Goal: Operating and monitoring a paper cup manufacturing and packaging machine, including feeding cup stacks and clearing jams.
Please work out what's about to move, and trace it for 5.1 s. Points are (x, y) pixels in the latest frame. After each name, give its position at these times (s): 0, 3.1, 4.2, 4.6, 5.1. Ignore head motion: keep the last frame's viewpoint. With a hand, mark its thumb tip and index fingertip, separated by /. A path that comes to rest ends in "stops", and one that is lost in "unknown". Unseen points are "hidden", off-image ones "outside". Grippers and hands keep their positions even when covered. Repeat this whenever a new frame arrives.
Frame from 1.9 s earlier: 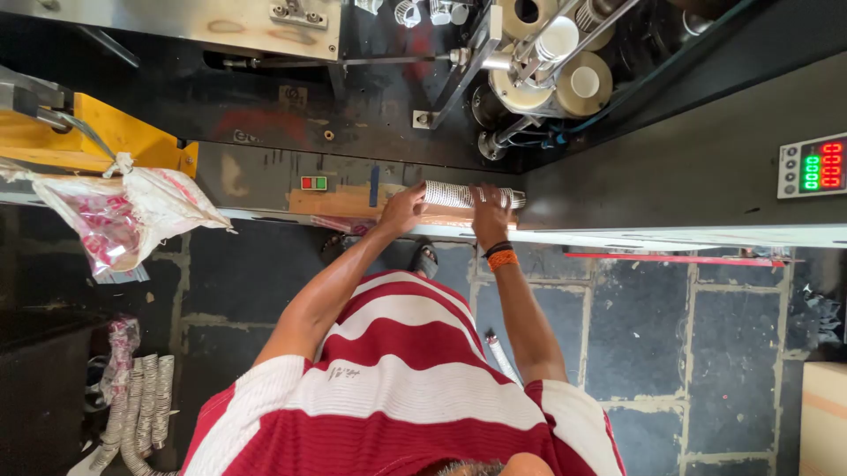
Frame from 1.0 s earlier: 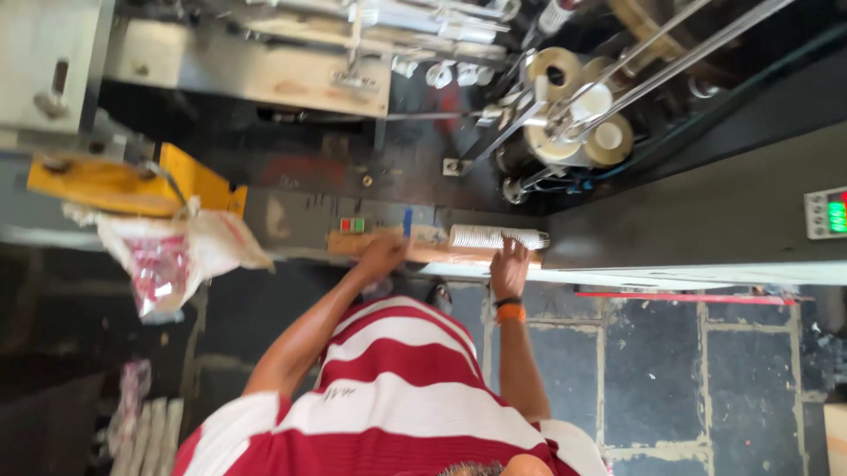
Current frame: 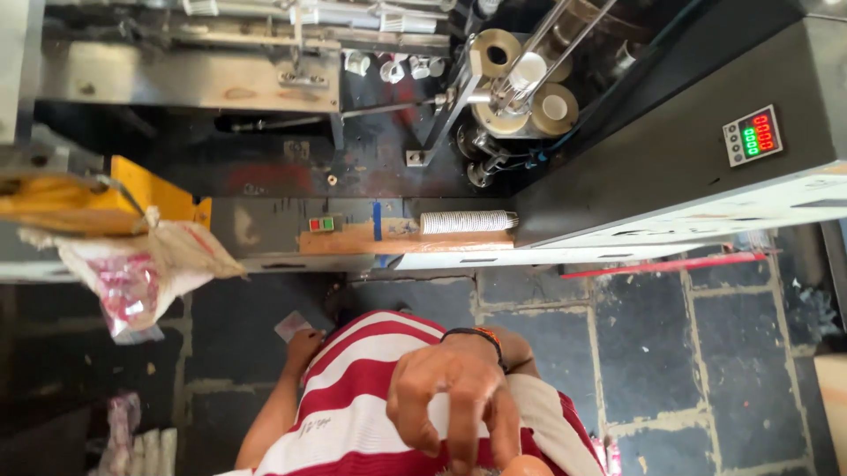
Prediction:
left hand: (325, 327)/(324, 334) (301, 352)/(300, 357) (310, 334)/(306, 338) stops
right hand: (518, 470)/(463, 472) (777, 164)/(757, 174) outside outside outside

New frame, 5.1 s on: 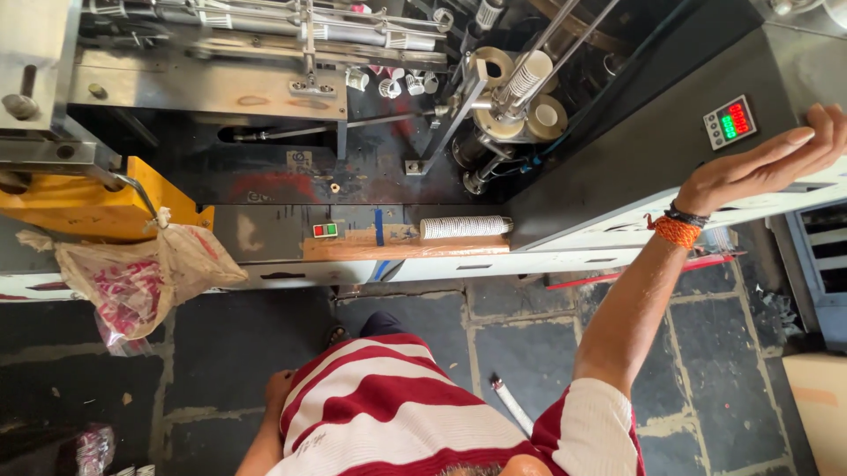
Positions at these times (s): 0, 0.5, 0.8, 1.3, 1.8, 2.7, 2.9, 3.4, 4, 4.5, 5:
right hand: (808, 134)/(809, 109) (803, 127)/(805, 102) (800, 126)/(803, 101) (777, 118)/(805, 98) (782, 125)/(809, 102) stops

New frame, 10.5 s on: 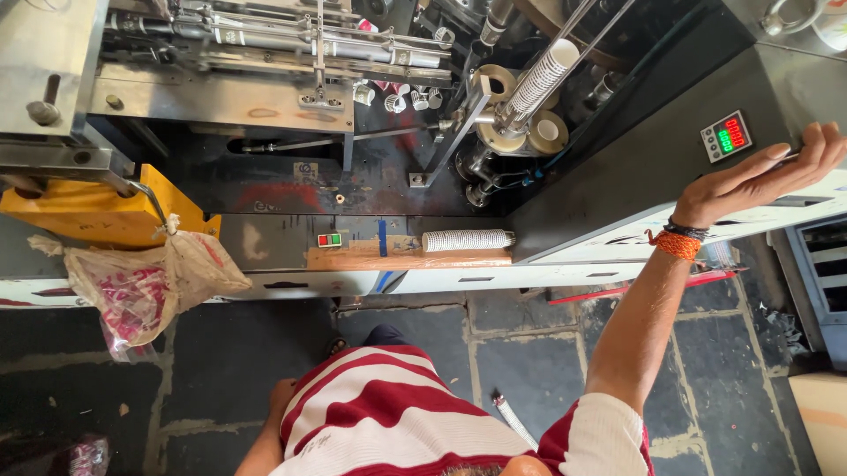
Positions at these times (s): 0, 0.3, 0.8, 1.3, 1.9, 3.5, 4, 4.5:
clear plastic sleeve with pink print: hidden hidden hidden hidden hidden hidden (330, 301) (351, 328)
left hand: (308, 375)/(305, 379) (308, 375)/(305, 379) (307, 375)/(304, 380) (308, 374)/(305, 380) (308, 378)/(305, 381) (353, 341)/(350, 347) (405, 378)/(407, 377) (411, 382)/(408, 384)
right hand: (782, 148)/(807, 123) (783, 148)/(808, 123) (782, 150)/(806, 126) (783, 150)/(805, 125) (783, 150)/(807, 124) (770, 164)/(773, 149) (737, 164)/(747, 152) unknown

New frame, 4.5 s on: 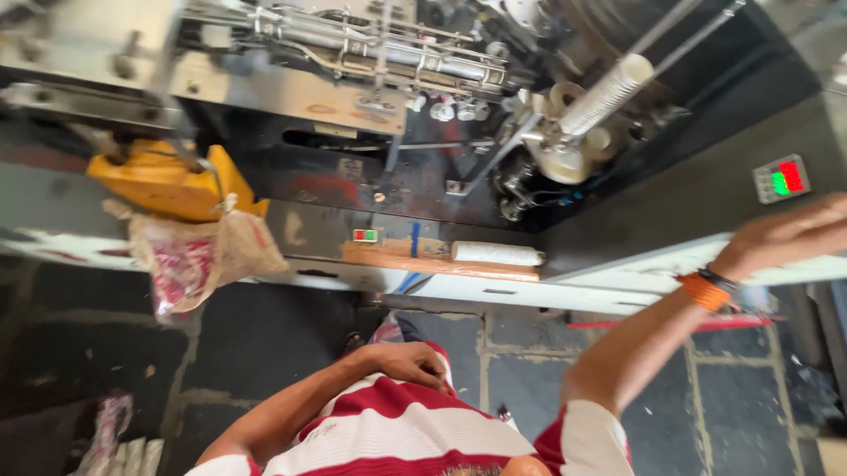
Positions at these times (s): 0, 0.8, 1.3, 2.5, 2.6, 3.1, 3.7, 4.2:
long stack of white paper cups: (496, 254) (496, 254) (496, 254) (474, 273) (473, 271) stops
stack of white paper cups: (606, 95) (588, 100) (704, 48) hidden hidden hidden hidden hidden
clear plastic sleeve with pink print: (386, 331) (374, 331) (368, 331) hidden hidden hidden hidden (343, 307)
short stack of white paper cups: hidden hidden hidden hidden hidden hidden (395, 254) (319, 231)
left hand: (440, 392)/(435, 394) (417, 321)/(407, 332) (378, 288)/(373, 286) (405, 266)/(401, 262) (406, 266)/(402, 261) (410, 267)/(406, 259) (396, 261)/(388, 251) (337, 246)/(328, 234)

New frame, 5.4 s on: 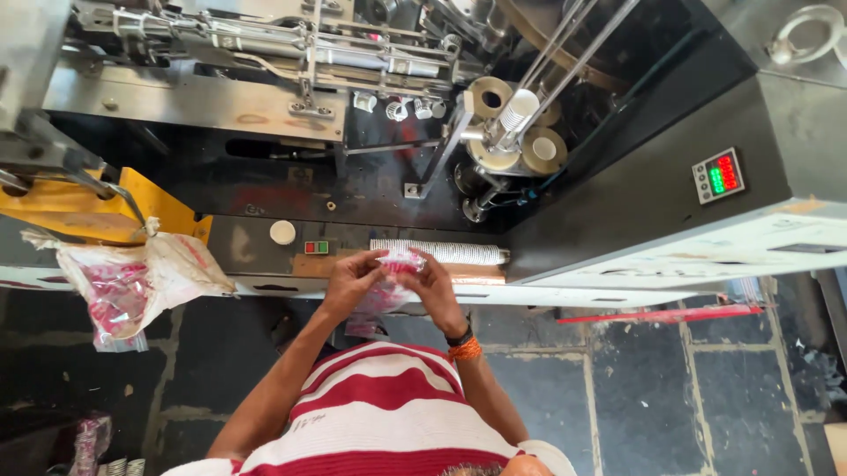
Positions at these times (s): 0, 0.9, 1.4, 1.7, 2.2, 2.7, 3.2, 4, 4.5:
long stack of white paper cups: (443, 253) (443, 253) (443, 253) (443, 253) (438, 256) (418, 248) (435, 199) (381, 277) hidden
clear plastic sleeve with pink print: (386, 284) (392, 321) (395, 313) (367, 318) (382, 283) (384, 281) (381, 270) (376, 293) (409, 260)
left hand: (382, 268)/(385, 254) (395, 293)/(397, 300) (363, 271)/(373, 288) (365, 289)/(371, 278) (381, 269)/(383, 265) (372, 260)/(388, 260) (373, 278)/(379, 256) (378, 301)/(376, 258) (398, 295)/(395, 259)
right hand: (402, 281)/(409, 251) (415, 284)/(406, 286) (436, 265)/(434, 281) (388, 287)/(389, 283) (459, 265)/(452, 240) (444, 292)/(449, 259) (407, 279)/(425, 245) (391, 300)/(380, 276) (384, 290)/(381, 276)

